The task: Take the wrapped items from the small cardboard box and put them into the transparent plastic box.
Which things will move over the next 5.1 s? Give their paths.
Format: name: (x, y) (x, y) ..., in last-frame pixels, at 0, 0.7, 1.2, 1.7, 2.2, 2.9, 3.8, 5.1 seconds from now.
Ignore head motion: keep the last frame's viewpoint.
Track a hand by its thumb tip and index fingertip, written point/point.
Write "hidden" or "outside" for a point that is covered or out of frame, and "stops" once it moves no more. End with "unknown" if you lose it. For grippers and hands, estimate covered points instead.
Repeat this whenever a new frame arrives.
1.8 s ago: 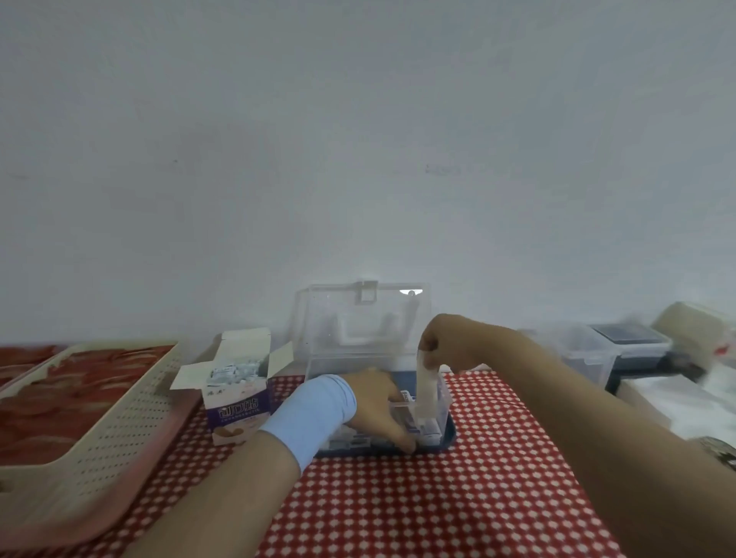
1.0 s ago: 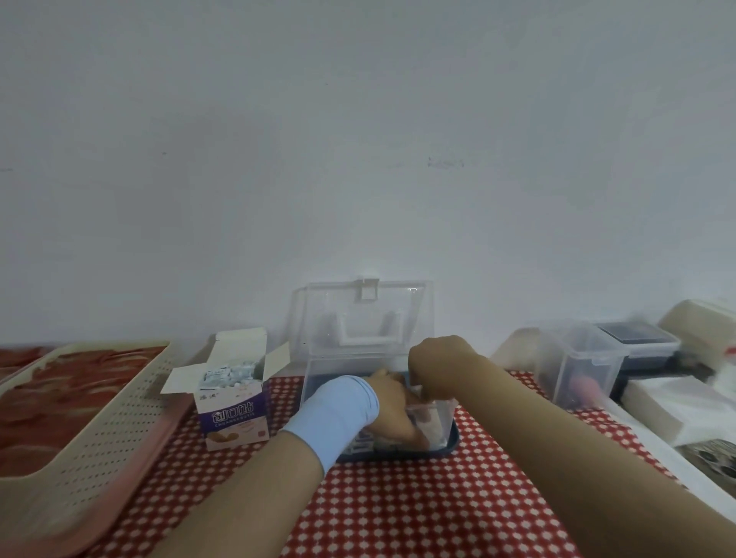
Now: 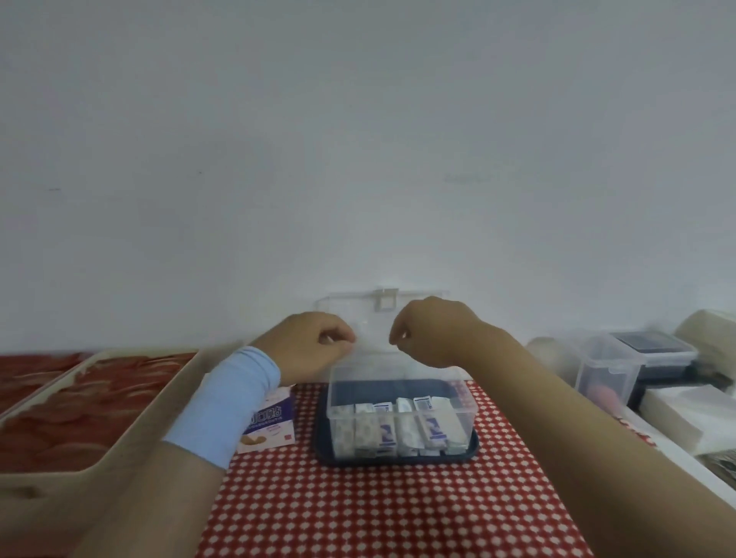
bunch of white wrapped bandages: hidden hidden (245, 372) (224, 348) (226, 348) (314, 367) (347, 399) (340, 428)
left hand: (349, 343)/(357, 340) (243, 371)/(256, 363) (248, 370)/(253, 372) (239, 322)/(258, 332) (244, 326)/(270, 328) (321, 353)/(343, 346) (290, 395)/(302, 350) (323, 421)/(337, 393)
right hand: (403, 334)/(388, 341) (258, 374)/(255, 374) (255, 349)/(256, 353) (260, 317)/(252, 319) (251, 318)/(252, 298) (325, 328)/(322, 307) (353, 367)/(349, 373) (351, 398)/(358, 399)

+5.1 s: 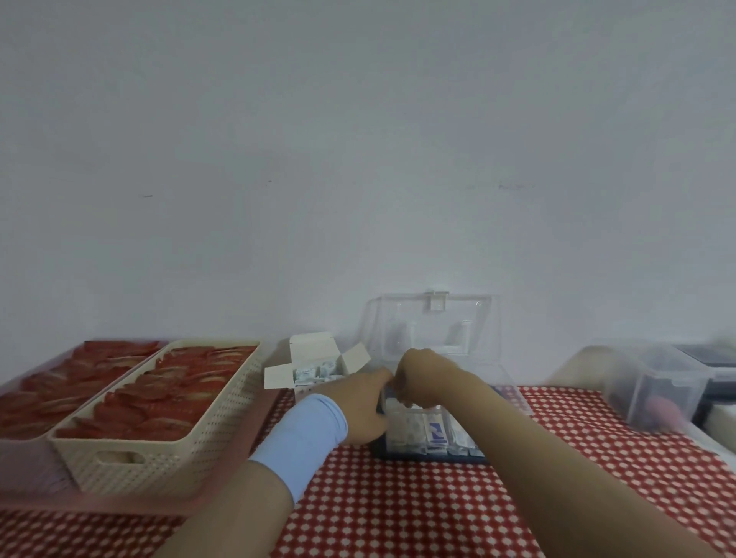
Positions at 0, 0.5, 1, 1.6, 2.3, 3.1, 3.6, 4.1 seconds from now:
bunch of white wrapped bandages: hidden hidden hidden (311, 335) (254, 322) (271, 333) (319, 340) (330, 351)
left hand: (381, 414)/(392, 389) (301, 345)/(317, 343) (297, 364)/(307, 349) (313, 331)/(318, 337) (268, 315)/(274, 319) (284, 326)/(283, 331) (318, 328)/(340, 327) (341, 332)/(365, 334)
right hand: (403, 395)/(411, 397) (355, 335)/(347, 337) (327, 369)/(321, 374) (330, 308)/(326, 312) (315, 332)/(312, 332) (333, 329)/(320, 322) (336, 317)/(320, 303) (323, 403)/(341, 363)

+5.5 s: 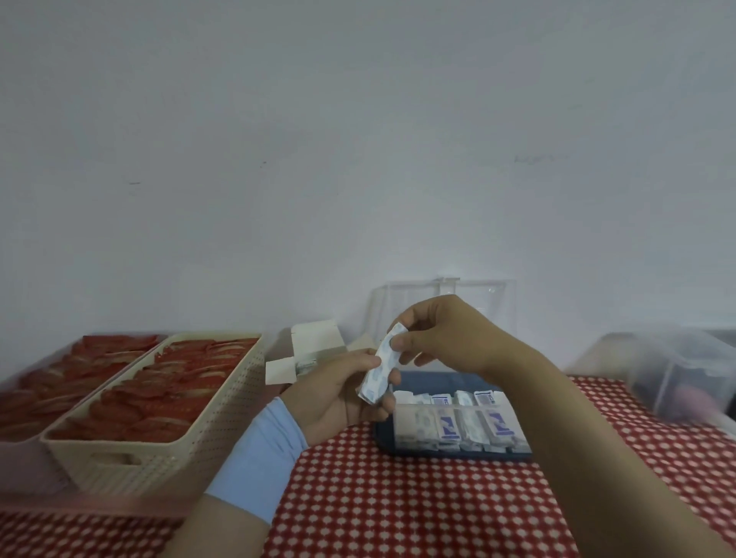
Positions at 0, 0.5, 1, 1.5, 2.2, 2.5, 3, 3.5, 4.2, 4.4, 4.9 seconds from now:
bunch of white wrapped bandages: (382, 364) (435, 341) (430, 407) (432, 421) (428, 425) hidden hidden hidden hidden hidden hidden
bunch of white wrapped bandages: hidden hidden hidden hidden hidden hidden hidden (302, 350) (308, 343) (320, 327) (324, 320)
left hand: (389, 359)/(401, 361) (404, 360)/(401, 374) (413, 422)/(391, 424) (431, 417)/(402, 431) (347, 336)/(362, 337) (306, 355)/(312, 345) (299, 360)/(306, 346) (311, 344)/(311, 343) (306, 340)/(306, 334) (305, 342)/(302, 342) (315, 350)/(301, 363)
right hand: (396, 342)/(392, 343) (444, 320)/(444, 325) (429, 383)/(431, 386) (427, 391)/(438, 394) (394, 326)/(385, 329) (329, 349)/(323, 348) (307, 364)/(302, 364) (325, 331)/(315, 334) (323, 329)/(327, 327) (339, 313)/(341, 316) (344, 303)/(343, 307)

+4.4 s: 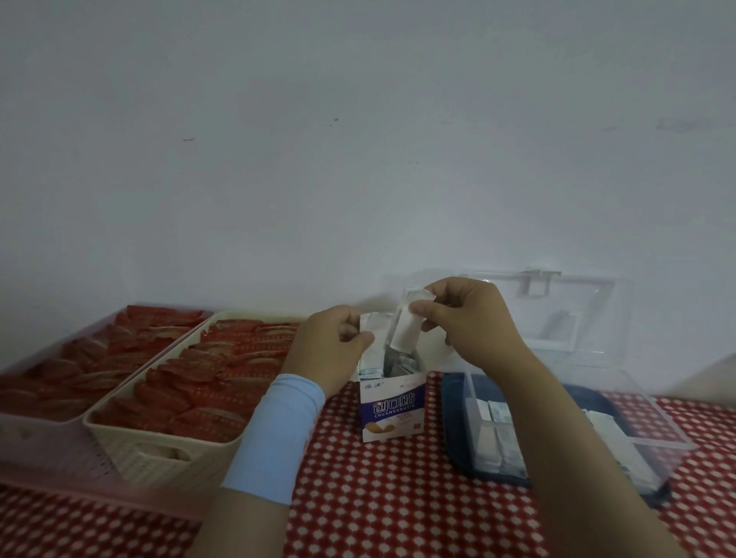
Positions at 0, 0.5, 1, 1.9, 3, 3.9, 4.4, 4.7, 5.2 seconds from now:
bunch of white wrapped bandages: (409, 322) (419, 315) (391, 327) (451, 336) (571, 403) (560, 441) (564, 457) hidden hidden
bunch of white wrapped bandages: hidden hidden hidden hidden (397, 345) (397, 345) (397, 345) (397, 345) (379, 344)
left hand: (370, 334)/(367, 334) (381, 344)/(364, 357) (381, 296)/(381, 296) (448, 308)/(468, 322) (546, 447)/(517, 424) (544, 438)/(517, 446) (504, 356)/(511, 356) (365, 317)/(360, 309) (359, 333)/(360, 348)
right hand: (415, 303)/(418, 308) (423, 293)/(424, 297) (396, 306)/(398, 309) (423, 392)/(445, 353) (552, 370)/(547, 373) (541, 398)/(555, 408) (526, 330)/(508, 334) (425, 323)/(412, 298) (383, 340)/(378, 316)

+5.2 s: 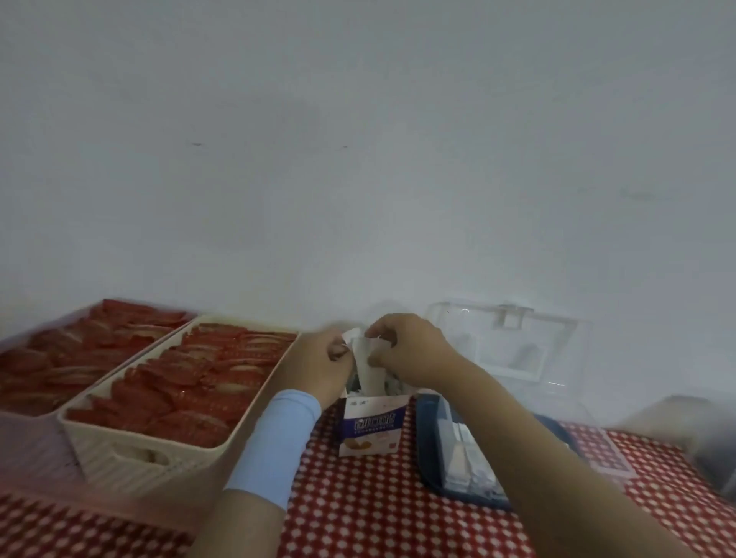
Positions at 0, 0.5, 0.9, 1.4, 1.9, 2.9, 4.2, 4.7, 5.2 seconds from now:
bunch of white wrapped bandages: (366, 361) (372, 341) (371, 338) (357, 326) (329, 318) (351, 350) (411, 343) (497, 367) (582, 397)
left hand: (346, 349)/(345, 363) (347, 326)/(342, 349) (368, 340)/(363, 347) (358, 312)/(376, 318) (339, 305)/(335, 310) (366, 344)/(351, 344) (406, 318)/(424, 328) (482, 340)/(499, 345) (572, 381)/(570, 376)
right hand: (368, 357)/(364, 334) (394, 331)/(398, 327) (368, 323)/(366, 307) (350, 307)/(349, 320) (369, 369)/(364, 364) (380, 362)/(379, 362) (398, 371)/(420, 343) (461, 429)/(489, 374) (567, 366)/(551, 364)

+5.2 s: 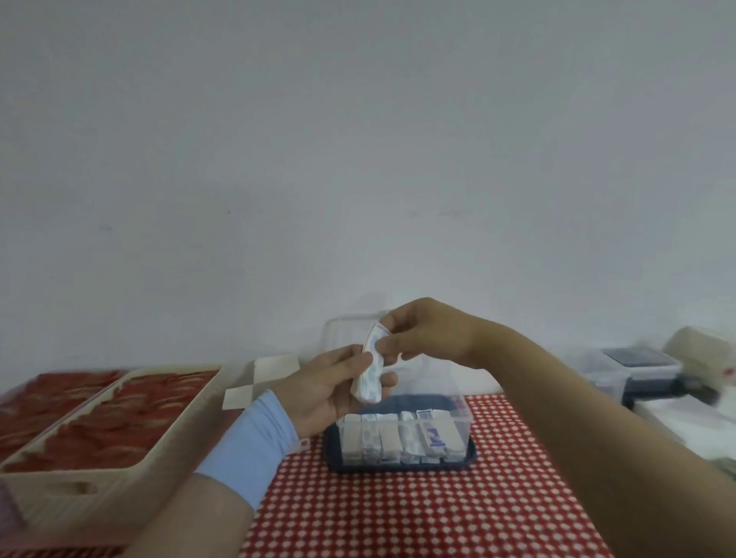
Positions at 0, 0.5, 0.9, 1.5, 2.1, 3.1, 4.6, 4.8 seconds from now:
bunch of white wrapped bandages: (371, 364) (401, 371) (417, 398) (413, 425) (417, 435) hidden hidden hidden
left hand: (371, 355)/(388, 353) (396, 370)/(392, 367) (400, 408)/(378, 427) (398, 413)/(409, 413) (413, 437)/(393, 444) (273, 381)/(279, 378) (243, 388)/(263, 379) (259, 371)/(264, 365)
right hand: (381, 346)/(374, 347) (410, 354)/(406, 355) (427, 386)/(425, 388) (418, 407)/(420, 408) (410, 405)/(421, 399) (293, 371)/(285, 371) (260, 396)/(269, 397) (266, 355)/(266, 361)

